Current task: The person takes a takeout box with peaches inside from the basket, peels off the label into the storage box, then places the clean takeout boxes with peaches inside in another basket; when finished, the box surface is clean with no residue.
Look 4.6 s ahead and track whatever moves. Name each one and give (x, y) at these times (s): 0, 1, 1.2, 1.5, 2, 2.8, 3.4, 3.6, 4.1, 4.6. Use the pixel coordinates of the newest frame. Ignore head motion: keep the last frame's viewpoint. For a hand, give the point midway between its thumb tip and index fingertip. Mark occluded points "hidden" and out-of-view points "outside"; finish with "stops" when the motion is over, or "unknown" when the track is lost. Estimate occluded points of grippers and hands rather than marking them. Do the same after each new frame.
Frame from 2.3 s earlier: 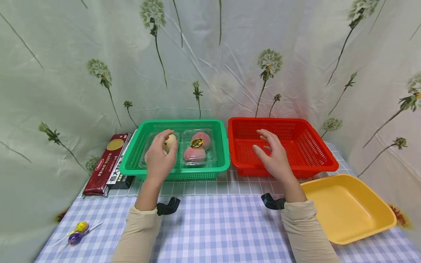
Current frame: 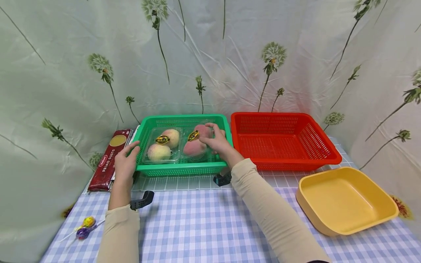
clear plastic box of peaches: (197, 141) (199, 134) (204, 132) (210, 143) (220, 182) (231, 198) (230, 195) stops
round black and yellow label: (193, 136) (195, 128) (200, 125) (210, 137) (223, 178) (233, 193) (235, 188) stops
left hand: (133, 143) (133, 143) (133, 144) (133, 144) (133, 144) (126, 143) (167, 142) (195, 159) (211, 186) (214, 182)
right hand: (201, 131) (204, 122) (211, 119) (223, 128) (228, 162) (233, 177) (234, 167) (237, 172) (244, 173) (231, 181)

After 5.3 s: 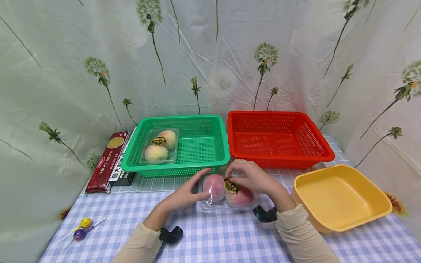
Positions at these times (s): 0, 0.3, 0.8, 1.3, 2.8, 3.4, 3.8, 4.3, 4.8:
clear plastic box of peaches: hidden hidden hidden hidden (227, 192) (228, 192) (233, 197) (237, 199) (263, 170)
round black and yellow label: (231, 186) (231, 187) (235, 188) (263, 176) hidden (314, 193) stops
right hand: (226, 181) (225, 183) (233, 182) (258, 172) (305, 154) (315, 126) (312, 131) (316, 138) (316, 138)

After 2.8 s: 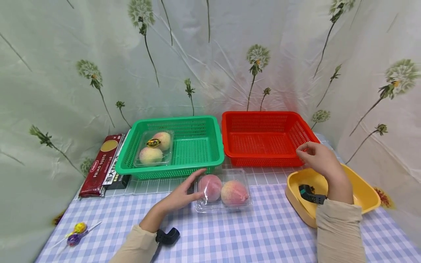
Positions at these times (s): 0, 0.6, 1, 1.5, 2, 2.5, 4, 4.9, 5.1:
clear plastic box of peaches: (222, 191) (223, 191) (227, 197) (232, 199) (257, 170) (265, 133) (278, 142) stops
left hand: (203, 182) (205, 177) (208, 181) (215, 186) (230, 157) (248, 123) (262, 134) (193, 144) (172, 141)
right hand: (297, 152) (306, 124) (304, 129) (308, 136) (307, 137) (306, 135) (304, 133) (306, 133) (308, 134)

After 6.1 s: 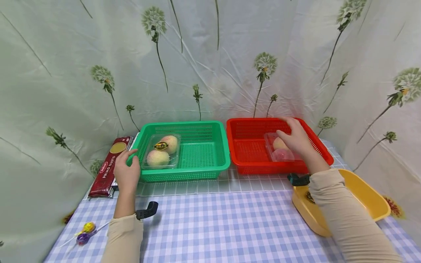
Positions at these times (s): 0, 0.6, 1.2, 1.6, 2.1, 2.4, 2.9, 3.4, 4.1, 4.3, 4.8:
clear plastic box of peaches: (162, 151) (162, 151) (162, 151) (162, 151) (166, 151) (175, 149) (181, 150) (185, 143) (198, 167) (204, 179) (220, 200)
round black and yellow label: (161, 145) (161, 145) (161, 145) (161, 145) (164, 144) (172, 143) (177, 144) (186, 135) (203, 157) (208, 170) (220, 195)
right hand: (277, 124) (217, 135) (177, 151) (174, 150) (178, 149) (183, 146) (191, 144) (200, 135) (219, 154) (225, 162) (233, 180)

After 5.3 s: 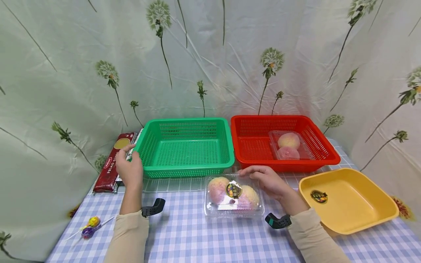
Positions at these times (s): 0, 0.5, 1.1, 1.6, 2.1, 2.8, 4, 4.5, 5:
round black and yellow label: (234, 189) (237, 187) (237, 187) (237, 187) (239, 190) (273, 174) (330, 183) (331, 190) (331, 190)
left hand: (131, 149) (188, 152) (216, 186) (216, 184) (217, 185) (217, 185) (217, 185) (217, 184) (218, 180)
right hand: (244, 176) (244, 175) (240, 181) (234, 183) (239, 185) (270, 171) (334, 181) (338, 179) (333, 149)

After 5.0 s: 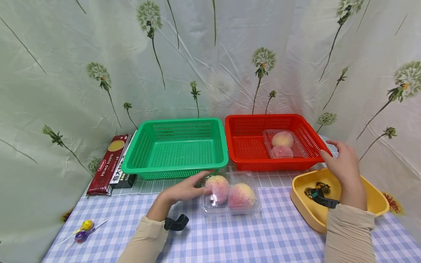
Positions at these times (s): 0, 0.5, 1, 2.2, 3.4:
clear plastic box of peaches: (230, 193) (233, 194) (238, 195) (255, 144) (259, 139)
left hand: (212, 180) (215, 178) (220, 179) (233, 139) (253, 140)
right hand: (324, 147) (315, 150) stops

